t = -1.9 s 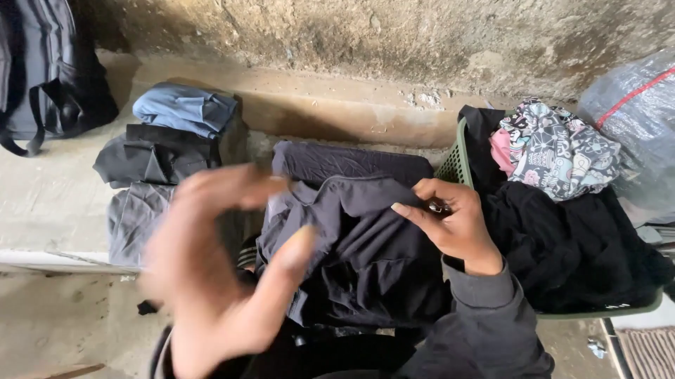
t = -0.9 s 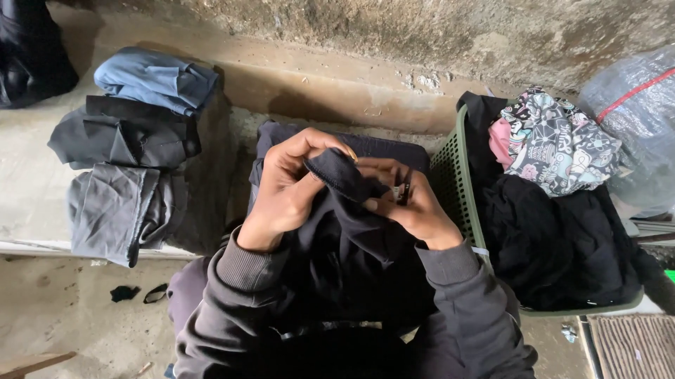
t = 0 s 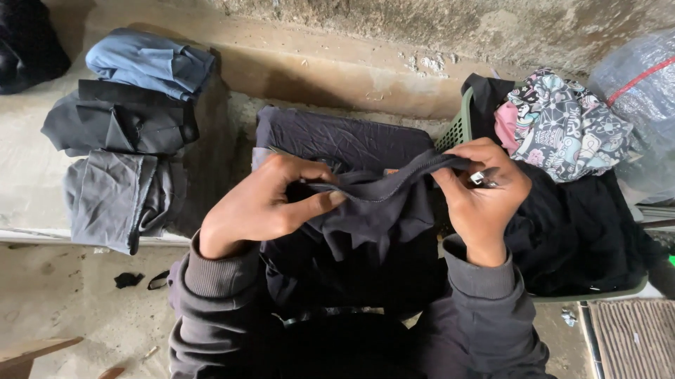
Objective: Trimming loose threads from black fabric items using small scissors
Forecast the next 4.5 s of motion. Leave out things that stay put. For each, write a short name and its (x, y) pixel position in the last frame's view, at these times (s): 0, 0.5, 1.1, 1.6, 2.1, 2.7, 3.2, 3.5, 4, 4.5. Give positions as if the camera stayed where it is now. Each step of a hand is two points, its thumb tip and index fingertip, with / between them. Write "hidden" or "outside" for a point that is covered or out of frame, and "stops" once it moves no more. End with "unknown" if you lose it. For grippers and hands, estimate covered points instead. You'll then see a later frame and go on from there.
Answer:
black fabric garment: (359, 232) (351, 193) (405, 177) (419, 175) (397, 224) (363, 220) (344, 219) (334, 227) (345, 241) (369, 245)
small metal thread snips: (483, 178) (473, 174) (389, 264) (409, 245) (637, 232) (481, 137) (366, 229) (366, 235) (423, 231) (484, 220)
left hand: (336, 197)/(337, 202) (359, 89)/(368, 97) (421, 49)/(375, 88) (373, 41)/(338, 62) (306, 49)/(262, 60) (281, 200)/(264, 174) (295, 231)/(297, 229) (292, 195)/(299, 201) (327, 190)/(328, 196) (337, 170)/(319, 194)
right hand: (434, 158)/(456, 159) (435, 150)/(445, 143) (349, 241)/(371, 222) (389, 226)/(397, 238) (567, 201)/(563, 182) (450, 131)/(459, 125) (335, 239)/(336, 221) (331, 242)/(341, 226) (392, 212)/(391, 222) (421, 214)/(465, 189)

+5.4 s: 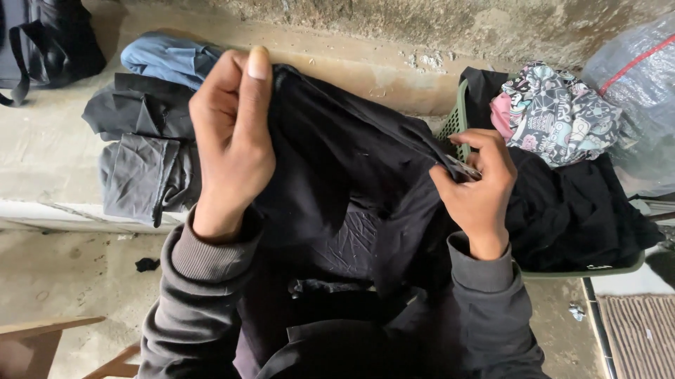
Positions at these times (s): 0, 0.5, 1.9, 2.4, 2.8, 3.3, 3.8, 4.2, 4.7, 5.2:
black fabric garment: (348, 158) (338, 160) (384, 191) (353, 185) (333, 161) (347, 170) (370, 213) (383, 199) (380, 212) (384, 214)
small metal thread snips: (466, 169) (495, 158) (465, 193) (444, 157) (434, 190) (454, 169) (445, 160) (455, 174) (462, 185) (471, 167)
left hand: (259, 56)/(253, 108) (180, 40)/(186, 90) (357, 158)/(352, 159) (352, 130)/(329, 156) (294, 82)/(277, 122) (309, 118)/(299, 112) (393, 189)/(391, 174) (383, 179)/(374, 176) (389, 189)/(382, 190) (391, 193)/(397, 174)
right hand: (444, 163)/(453, 142) (460, 164)/(466, 169) (432, 194)/(444, 204) (401, 150)/(409, 157) (394, 191)/(397, 195) (411, 183)/(411, 181) (407, 172)/(407, 171) (427, 181)/(412, 145) (412, 173)/(413, 175) (414, 160)/(415, 166)

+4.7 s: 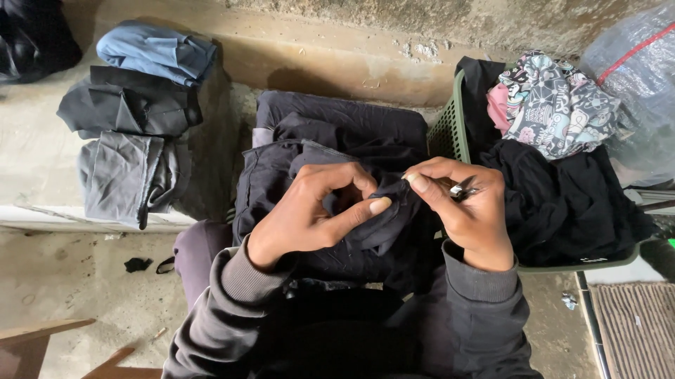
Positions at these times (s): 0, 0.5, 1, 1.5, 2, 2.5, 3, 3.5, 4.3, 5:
black fabric garment: (374, 221) (379, 222) (380, 181) (381, 171) (363, 162) (374, 163) (378, 184) (377, 192) (363, 174) (355, 167)
small metal thread snips: (461, 191) (471, 172) (507, 150) (492, 147) (455, 170) (492, 167) (481, 175) (481, 164) (478, 181) (435, 177)
left hand: (384, 199)/(377, 199) (386, 202)/(392, 181) (391, 149)/(385, 167) (387, 130)/(355, 140) (376, 110)/(357, 126) (379, 131)/(352, 143) (388, 148)/(361, 158) (387, 162)/(375, 171) (406, 184)/(404, 184) (401, 174)/(396, 181)
right hand: (408, 178)/(409, 179) (411, 164)/(412, 169) (443, 133)/(447, 130) (437, 130)/(440, 136) (392, 156)/(417, 118) (460, 124)/(460, 135) (445, 143)/(446, 125) (420, 154)/(417, 160) (421, 161)/(429, 176) (440, 179)/(431, 165)

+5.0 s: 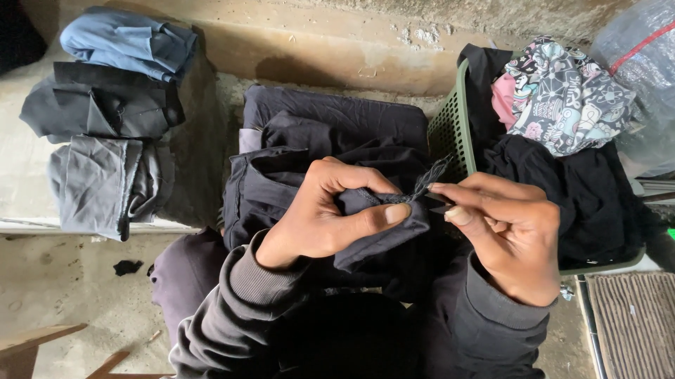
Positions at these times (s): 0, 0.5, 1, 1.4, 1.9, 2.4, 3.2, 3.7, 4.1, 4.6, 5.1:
black fabric garment: (353, 198) (354, 201) (354, 201) (354, 200) (364, 204) (358, 199) (375, 211) (374, 190) (373, 196) (378, 231) (383, 232)
small metal thread snips: (445, 203) (430, 201) (428, 204) (456, 192) (473, 188) (550, 144) (463, 186) (491, 194) (500, 196) (492, 198) (508, 209)
left hand: (408, 208)/(401, 213) (409, 213)/(403, 215) (411, 213)/(403, 218) (410, 208)/(399, 214) (415, 207)/(414, 204) (412, 199)/(408, 189) (394, 162)/(363, 192) (424, 194)/(415, 168) (412, 190)/(419, 176) (406, 192)/(406, 205) (410, 189)/(407, 192)
right hand: (451, 208)/(440, 187) (434, 205)/(429, 191) (431, 202)/(428, 195) (463, 196)/(437, 180) (425, 176)/(426, 194) (510, 125)/(521, 118) (412, 170)/(418, 174) (440, 165)/(440, 176) (450, 164)/(447, 181) (442, 168)/(439, 181) (438, 182)/(459, 164)

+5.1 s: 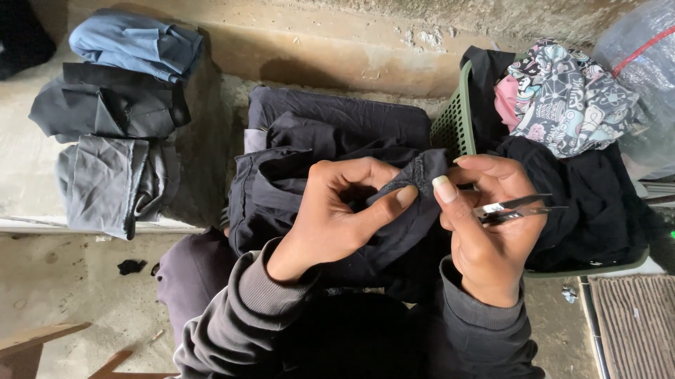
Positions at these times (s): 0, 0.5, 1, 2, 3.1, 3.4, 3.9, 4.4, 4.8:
black fabric garment: (385, 232) (367, 199) (367, 212) (331, 168) (334, 168) (335, 168) (364, 195) (358, 220) (311, 158)
small metal thread snips: (508, 210) (520, 208) (509, 212) (435, 202) (471, 206) (484, 209) (521, 226) (512, 217) (505, 206)
left hand: (412, 190)/(409, 192) (418, 195)/(404, 198) (422, 207)/(414, 224) (417, 212)/(417, 215) (421, 218)/(425, 212) (422, 216)/(427, 209) (406, 198)/(403, 190) (404, 237)/(406, 238) (406, 224)/(401, 225)
right hand: (440, 183)/(461, 165) (451, 183)/(465, 180) (448, 184)/(461, 184) (443, 217)/(447, 193) (477, 215)/(469, 192) (462, 209)/(454, 216) (472, 187)/(470, 203) (459, 201)/(453, 206) (476, 205)/(470, 178)

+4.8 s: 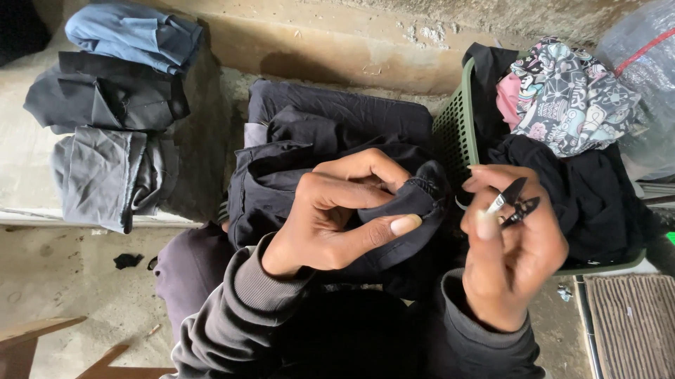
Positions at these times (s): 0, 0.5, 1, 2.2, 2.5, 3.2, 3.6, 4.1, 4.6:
black fabric garment: (316, 153) (313, 154) (313, 155) (315, 152) (316, 152) (325, 166) (324, 166) (327, 167) (362, 196)
small metal thread snips: (512, 204) (451, 211) (447, 212) (456, 210) (451, 212) (441, 247) (464, 243) (452, 259) (469, 224)
left hand: (413, 221)/(407, 223) (416, 229)/(409, 225) (416, 229)/(406, 226) (414, 221)/(409, 219) (413, 219)/(409, 215) (405, 246)/(386, 257) (402, 245)/(388, 255) (392, 222)/(393, 238) (410, 215)/(416, 171)
right hand: (482, 203)/(476, 176) (455, 225)/(463, 195) (455, 223)/(457, 205) (463, 219)/(464, 201) (460, 222)/(463, 199) (443, 253)/(437, 223) (425, 276)/(423, 223) (399, 251)/(402, 231) (413, 201)/(425, 201)

